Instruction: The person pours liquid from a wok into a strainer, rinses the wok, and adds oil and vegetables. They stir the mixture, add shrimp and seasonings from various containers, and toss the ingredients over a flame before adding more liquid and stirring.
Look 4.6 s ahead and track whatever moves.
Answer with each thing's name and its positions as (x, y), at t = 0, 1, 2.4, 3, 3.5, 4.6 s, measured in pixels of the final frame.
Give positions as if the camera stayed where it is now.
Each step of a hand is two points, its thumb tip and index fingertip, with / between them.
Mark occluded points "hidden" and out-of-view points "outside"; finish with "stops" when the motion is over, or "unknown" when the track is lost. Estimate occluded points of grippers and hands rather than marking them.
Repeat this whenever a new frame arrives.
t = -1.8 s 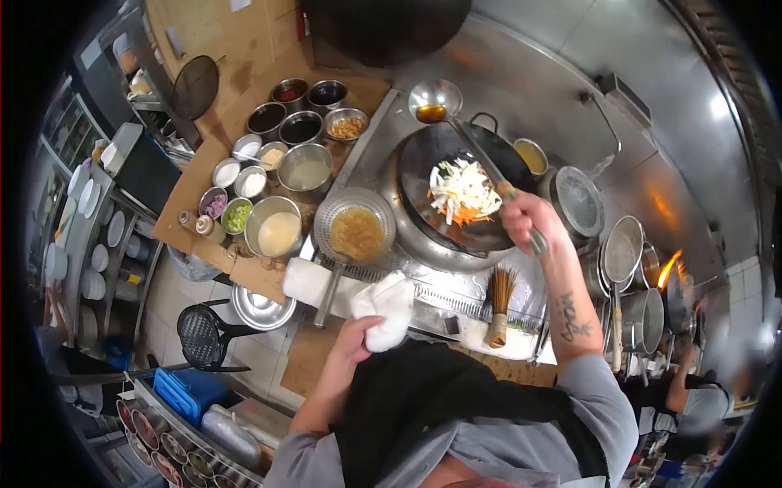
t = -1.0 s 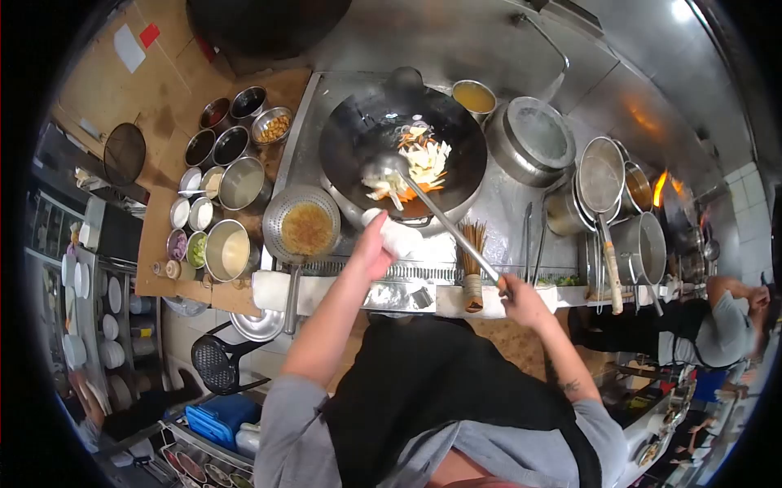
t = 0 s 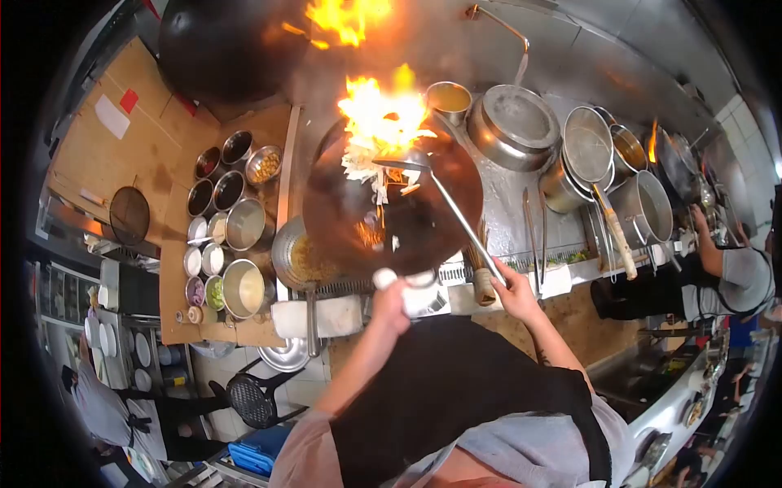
long steel ladle: (452, 205) (448, 225) (670, 255) (676, 234) (691, 232) (439, 198)
black two-handled wok: (391, 201) (384, 175) (399, 165) (399, 165) (399, 165) (386, 167)
white cloth: (415, 295) (384, 246) (401, 256) (408, 269) (402, 263) (402, 239)
left hand: (409, 283)/(409, 277) (399, 242)/(405, 242) (381, 244)/(396, 241) (389, 259)/(405, 254) (387, 253)/(401, 247) (397, 223)/(402, 225)
right hand: (493, 279)/(494, 256) (512, 305)/(510, 280) (658, 277)/(654, 274) (691, 237)/(692, 245) (714, 240)/(714, 243) (474, 241)/(469, 238)

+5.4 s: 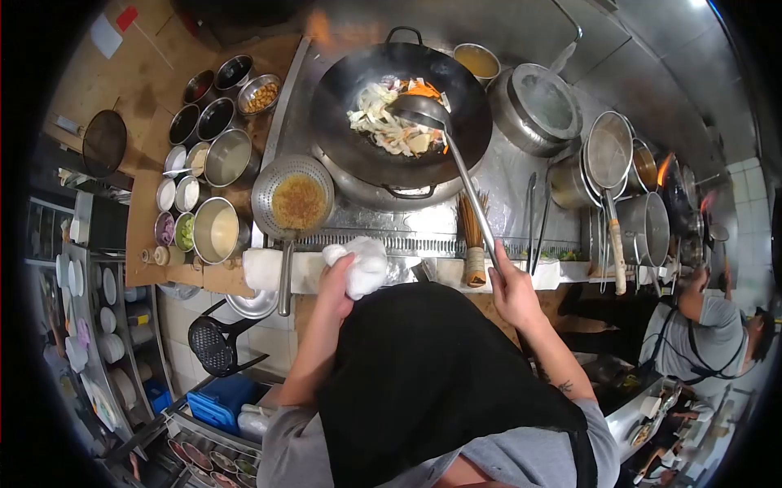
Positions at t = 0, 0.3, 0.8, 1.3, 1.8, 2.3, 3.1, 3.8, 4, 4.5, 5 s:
long steel ladle: (461, 166) (457, 171) (475, 188) (442, 174) (611, 210) (665, 300) (662, 262) (671, 266) (674, 266) (668, 243) (502, 155)
white cloth: (362, 266) (351, 264) (336, 269) (337, 270) (408, 209) (403, 206) (425, 254) (403, 241) (398, 233) (403, 197) (390, 266)
left hand: (352, 254)/(358, 249) (339, 258)/(346, 249) (321, 266)/(326, 254) (326, 268)/(330, 251) (394, 179)/(409, 184) (392, 180)/(402, 185) (418, 241)/(416, 237) (399, 234)/(402, 227) (395, 227)/(396, 218) (402, 180)/(406, 184) (401, 257)/(393, 240)
right hand: (494, 274)/(501, 240) (492, 272)/(496, 239) (501, 251)/(501, 228) (479, 255)/(481, 221) (576, 272)/(588, 246) (651, 305)/(650, 299) (643, 279)/(644, 276) (681, 274)/(684, 282) (681, 272)/(684, 280) (686, 273)/(673, 257) (543, 181)/(528, 177)

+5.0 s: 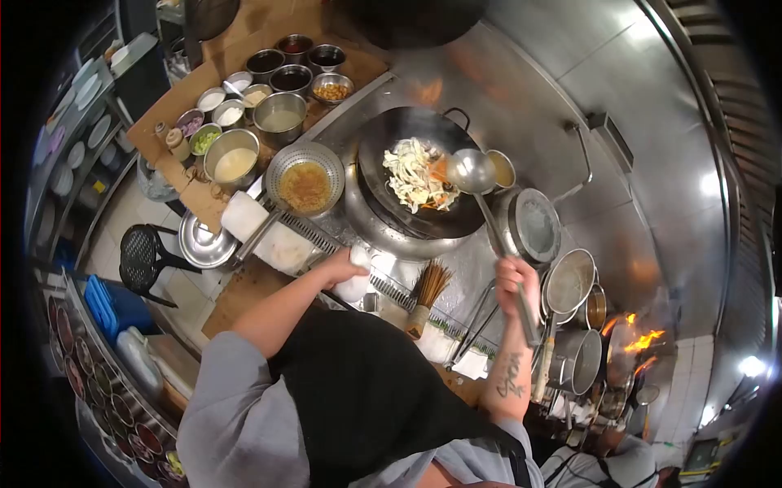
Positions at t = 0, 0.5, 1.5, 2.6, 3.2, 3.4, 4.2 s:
long steel ladle: (492, 226) (451, 184) (256, 89) (268, 74) (291, 67) (354, 95) (378, 122)
left hand: (368, 272)/(368, 258) (354, 288)/(353, 254) (162, 216)/(163, 210) (169, 192)/(171, 187) (171, 196)/(174, 189) (184, 210)/(185, 204) (196, 204)/(200, 197)
right hand: (514, 258)/(503, 250) (441, 240)/(447, 222) (256, 111)/(257, 110) (266, 90)/(273, 90) (309, 80)/(300, 79) (368, 126)/(367, 131) (348, 173)/(358, 164)

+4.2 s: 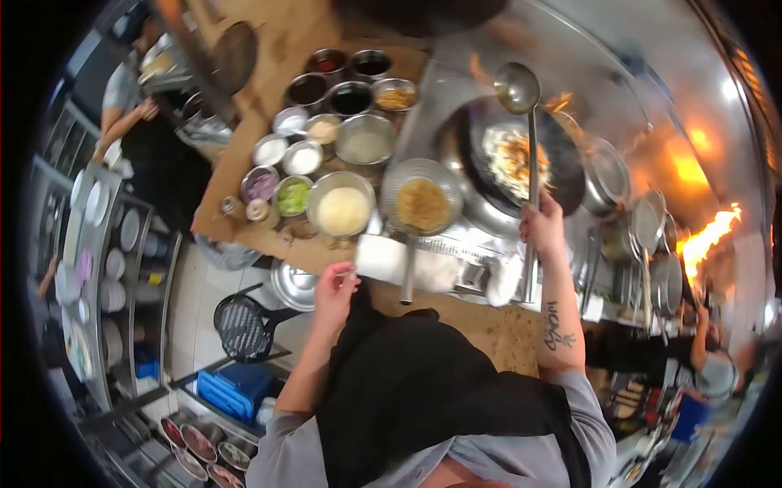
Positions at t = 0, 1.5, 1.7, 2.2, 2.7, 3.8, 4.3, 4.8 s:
long steel ladle: (533, 149) (305, 113) (309, 104) (450, 74) (533, 182) (495, 162) (435, 158) (412, 157)
left hand: (351, 275)/(350, 266) (258, 273)/(256, 265) (259, 276)/(255, 266) (282, 244)/(282, 234) (313, 229)/(315, 219) (302, 122)/(301, 125) (296, 130)/(297, 132) (293, 129)/(294, 131)
right hand: (524, 203)/(524, 190) (311, 132)/(314, 129) (314, 114)/(311, 117) (484, 111)/(457, 93) (525, 218)/(526, 212) (487, 242)/(495, 226) (443, 232)/(446, 213) (427, 226)/(428, 207)

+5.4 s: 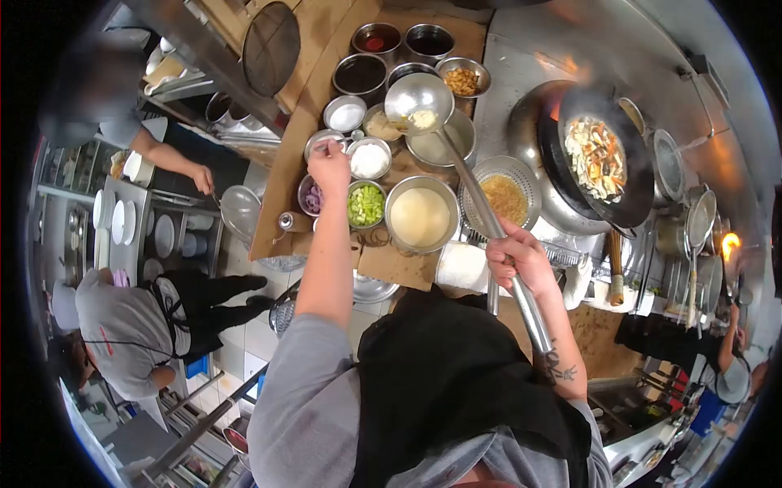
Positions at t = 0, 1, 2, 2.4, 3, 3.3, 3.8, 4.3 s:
long steel ladle: (466, 176) (467, 194) (459, 187) (433, 182) (431, 184) (405, 185) (555, 156) (625, 210)
small metal spoon: (343, 138) (340, 148) (340, 148) (310, 158) (312, 159) (301, 143) (309, 148) (318, 153)
left hand: (335, 140)/(336, 143) (326, 150)/(334, 151) (325, 149)/(331, 151) (298, 156)/(303, 163) (294, 166)/(301, 166) (284, 145)/(285, 150) (307, 150)/(303, 159) (345, 238)/(317, 229)
right hand: (496, 244)/(486, 219) (501, 269)/(493, 242) (489, 257)/(479, 231) (471, 255)/(458, 223) (469, 254)/(457, 228) (441, 241)/(427, 220) (591, 247)/(578, 217) (622, 251)/(620, 238)

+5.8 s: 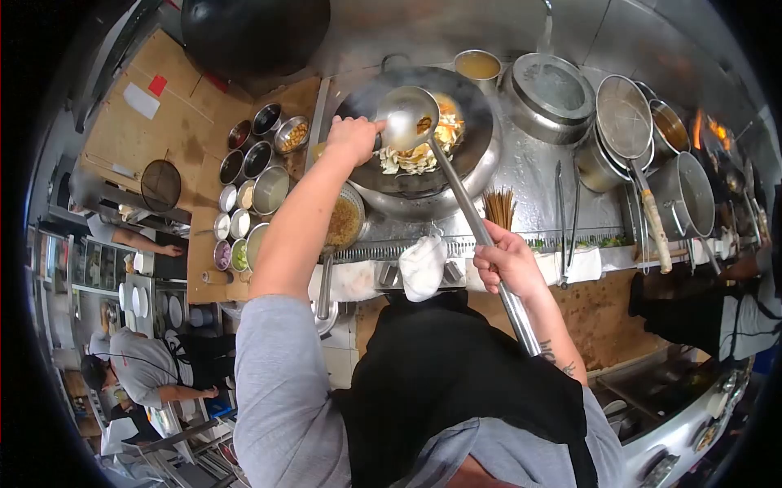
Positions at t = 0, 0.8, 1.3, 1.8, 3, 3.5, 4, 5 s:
long steel ladle: (453, 182) (462, 186) (459, 150) (405, 154) (376, 174) (374, 185) (420, 160) (400, 187)
squeeze bottle of brown sauce: (332, 148) (325, 138) (311, 180) (212, 291) (221, 276) stops
slim squeeze bottle: (216, 277) (216, 277) (216, 277) (216, 277) (216, 277) (208, 278) (217, 230) (315, 144)
left hand: (366, 153)/(384, 123) (357, 135)/(383, 124) (321, 187)/(296, 155) (220, 291)/(205, 285) (233, 292)/(222, 292) (209, 277)/(203, 279) (221, 239)/(206, 225) (340, 140)/(339, 140)
right hand: (479, 251)/(472, 222) (479, 238)/(469, 216) (459, 191)/(463, 165) (433, 206)/(431, 185) (403, 207)/(404, 206) (397, 221)/(399, 219) (432, 224)/(448, 194) (441, 239)/(438, 226)

